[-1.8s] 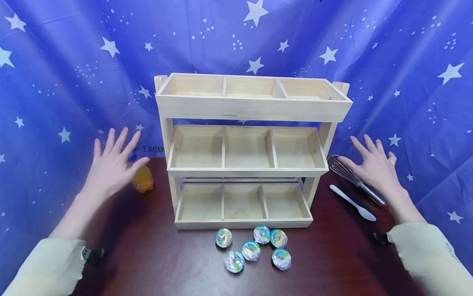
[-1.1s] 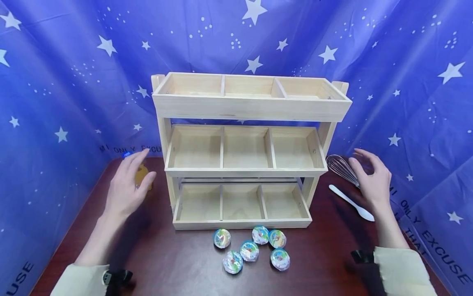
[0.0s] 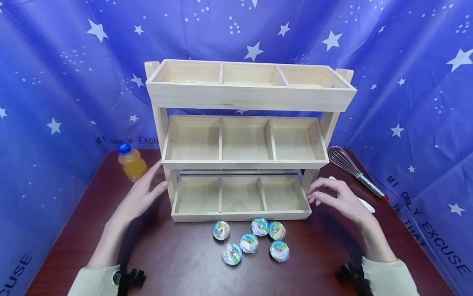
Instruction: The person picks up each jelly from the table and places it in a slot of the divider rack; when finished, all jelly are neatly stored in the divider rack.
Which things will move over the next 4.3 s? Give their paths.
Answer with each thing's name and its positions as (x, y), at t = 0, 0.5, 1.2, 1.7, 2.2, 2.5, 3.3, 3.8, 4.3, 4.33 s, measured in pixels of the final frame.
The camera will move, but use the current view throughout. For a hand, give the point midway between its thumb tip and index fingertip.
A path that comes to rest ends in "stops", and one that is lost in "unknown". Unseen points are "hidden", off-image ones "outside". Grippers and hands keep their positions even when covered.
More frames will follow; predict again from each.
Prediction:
pale jelly cup with colorful lid: (279, 251) (279, 251) (279, 251) (279, 251) (279, 251) (279, 251) (282, 255) (283, 254) (288, 253) (289, 253)
left hand: (167, 172) (176, 184) (177, 189) stops
right hand: (316, 195) (302, 220) (293, 239) (293, 246) (288, 250) (288, 253) (286, 258) (285, 259) (292, 258) (292, 257)

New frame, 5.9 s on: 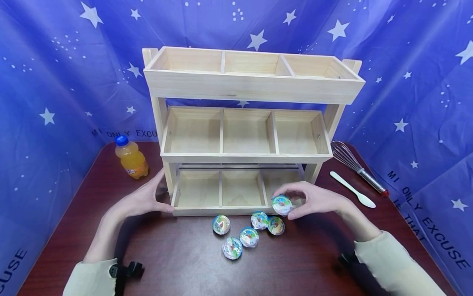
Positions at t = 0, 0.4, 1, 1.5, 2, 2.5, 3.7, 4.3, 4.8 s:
pale jelly cup with colorful lid: (282, 206) (266, 195) (244, 184) (223, 179) (205, 174) (193, 177) (188, 192) stops
right hand: (284, 208) (267, 199) (245, 187) (224, 182) (206, 177) (194, 181) (189, 194) (199, 183) (214, 183)

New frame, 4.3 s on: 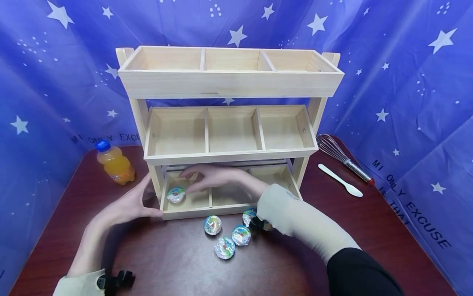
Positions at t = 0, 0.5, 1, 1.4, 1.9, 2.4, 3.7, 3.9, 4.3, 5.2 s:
yellow jelly cup with colorful lid: (267, 222) (267, 222) (267, 222) (267, 222) (267, 222) (267, 222) (267, 222) (267, 222) (269, 223) (273, 209)
right hand: (187, 185) (202, 183) (228, 188) (256, 197) (271, 208) (277, 212) (267, 224) (268, 224) (270, 226) (276, 213)

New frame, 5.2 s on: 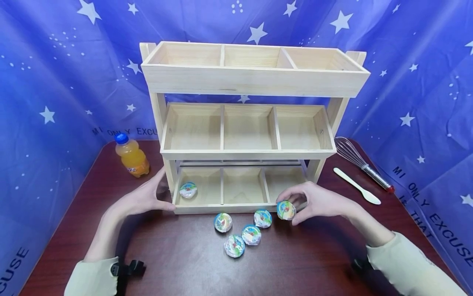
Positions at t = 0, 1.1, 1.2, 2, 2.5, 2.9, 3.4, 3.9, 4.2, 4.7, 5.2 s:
yellow jelly cup with colorful lid: (286, 210) (251, 191) (248, 189) (225, 173) (215, 170) (211, 171) (208, 174) (208, 178) stops
right hand: (289, 215) (252, 195) (249, 193) (224, 175) (217, 171) (210, 172) (209, 179) stops

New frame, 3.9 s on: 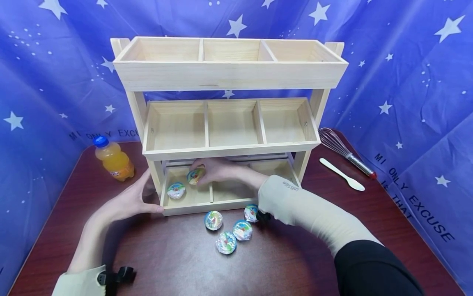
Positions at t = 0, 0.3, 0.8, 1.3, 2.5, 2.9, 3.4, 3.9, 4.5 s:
right hand: (196, 180) (195, 182) (195, 183) (196, 180) (227, 177) (241, 186) (251, 198) (258, 207) (266, 212)

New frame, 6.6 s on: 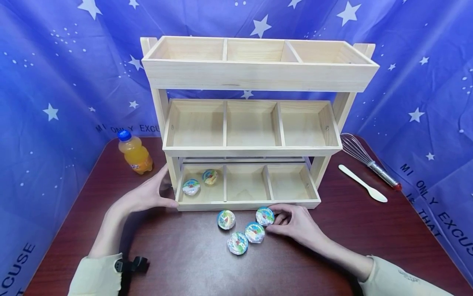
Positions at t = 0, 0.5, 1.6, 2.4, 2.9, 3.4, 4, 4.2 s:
pale jelly cup with colorful lid: (265, 216) (265, 216) (269, 209) (264, 185) (261, 174) (248, 170) (236, 174) (235, 175)
right hand: (270, 222) (270, 222) (275, 213) (270, 188) (266, 176) (253, 173) (241, 177) (239, 179)

